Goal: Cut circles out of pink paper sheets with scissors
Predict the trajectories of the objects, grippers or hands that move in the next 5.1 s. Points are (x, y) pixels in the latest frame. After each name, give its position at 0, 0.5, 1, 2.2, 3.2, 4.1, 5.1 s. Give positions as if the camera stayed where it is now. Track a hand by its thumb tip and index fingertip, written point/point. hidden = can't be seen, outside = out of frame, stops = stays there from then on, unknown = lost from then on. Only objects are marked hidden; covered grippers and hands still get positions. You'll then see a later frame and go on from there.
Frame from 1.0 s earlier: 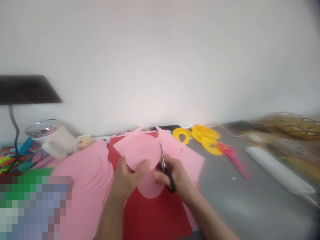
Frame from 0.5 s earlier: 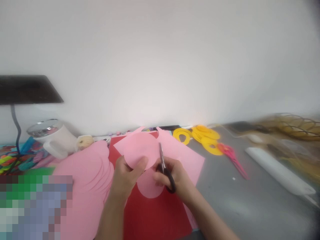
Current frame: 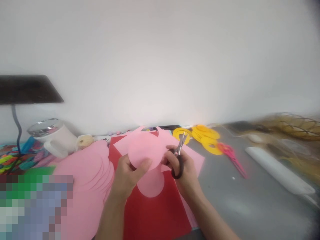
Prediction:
black-handled scissors: (178, 157) (176, 159) (164, 167) (164, 167) (164, 168) (181, 158) (181, 160)
pink paper circle: (146, 152) (148, 152) (142, 153) (143, 153) (142, 153) (153, 155) (155, 153)
left hand: (153, 161)/(144, 170) (151, 154)/(142, 171) (148, 158)/(133, 172) (149, 159)/(133, 173) (147, 159)/(133, 173) (155, 159)/(145, 170) (162, 159)/(158, 177)
right hand: (164, 151)/(166, 151) (160, 155)/(163, 151) (150, 175)/(156, 171) (149, 176)/(155, 171) (148, 177)/(159, 173) (166, 152)/(169, 147) (163, 156)/(169, 149)

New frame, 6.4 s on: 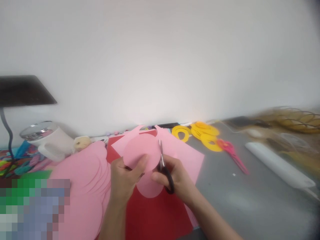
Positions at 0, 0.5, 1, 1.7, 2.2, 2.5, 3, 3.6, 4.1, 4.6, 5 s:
left hand: (148, 158)/(136, 176) (148, 159)/(134, 176) (147, 160)/(135, 175) (146, 159)/(134, 176) (147, 159)/(133, 176) (147, 159)/(133, 177) (146, 158)/(132, 176) (146, 160)/(131, 177) (145, 159)/(130, 177) (145, 157)/(130, 175) (148, 155)/(145, 175)

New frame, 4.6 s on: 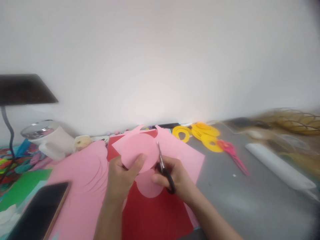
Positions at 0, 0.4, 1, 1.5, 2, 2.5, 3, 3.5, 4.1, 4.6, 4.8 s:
left hand: (146, 157)/(131, 175) (149, 155)/(146, 175) (148, 157)/(141, 184) (147, 157)/(136, 180) (147, 156)/(137, 179) (147, 156)/(135, 178) stops

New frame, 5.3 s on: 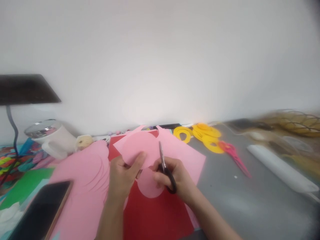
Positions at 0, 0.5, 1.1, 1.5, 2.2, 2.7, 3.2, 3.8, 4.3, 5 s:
black-handled scissors: (165, 169) (170, 160) (168, 158) (172, 152) (205, 171) (209, 160) (203, 156) (198, 152) (201, 155) (237, 180)
pink paper circle: (141, 150) (109, 150) hidden hidden hidden hidden hidden hidden hidden hidden
pink paper sheet with cut-outs: (167, 147) (167, 147) (167, 147) (167, 147) (167, 147) (162, 153) (160, 150) (158, 148) (159, 151) (142, 164)
left hand: (145, 154)/(135, 176) (120, 148)/(122, 158) (126, 132)/(123, 136) (81, 187)/(63, 168) (69, 209)/(42, 192) (143, 200)/(142, 183) (165, 191)/(163, 183) (165, 189)/(165, 180) (172, 193)/(171, 183) (159, 177)/(149, 152)
right hand: (150, 177)/(155, 173) (156, 158)/(159, 157) (161, 158)/(163, 152) (164, 147)/(164, 144) (189, 165)/(190, 157) (200, 156)/(199, 151) unknown

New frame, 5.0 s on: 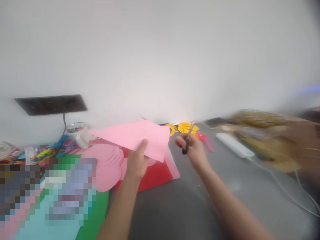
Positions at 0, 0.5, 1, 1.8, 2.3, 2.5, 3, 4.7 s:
black-handled scissors: (187, 140) (183, 135) (167, 136) (152, 149) (152, 145) (154, 144) (154, 145) (159, 140)
pink paper sheet with cut-outs: (140, 137) (150, 140) (135, 131) (122, 133) (125, 137) (126, 139) (123, 143) hidden
left hand: (148, 140)/(144, 131) (157, 146)/(154, 135) (143, 131)/(139, 127) (134, 128)/(134, 132) unknown
right hand: (175, 139)/(177, 142) (173, 131)/(176, 128) (159, 133)/(162, 134) (143, 154)/(144, 148) (143, 150)/(145, 143) (146, 147)/(148, 142) (146, 145)/(149, 145) (149, 138)/(158, 141)

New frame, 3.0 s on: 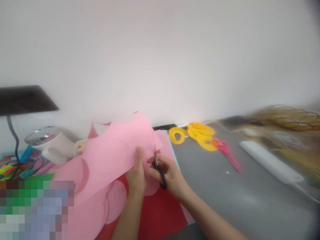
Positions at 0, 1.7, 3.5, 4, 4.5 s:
black-handled scissors: (158, 167) (167, 161) (168, 162) stops
pink paper sheet with cut-outs: (115, 152) hidden hidden (126, 156) (127, 155)
right hand: (146, 171)/(150, 166) (152, 161)/(164, 161) (151, 163)/(164, 164) (152, 163)/(161, 161) (152, 162)/(160, 162)

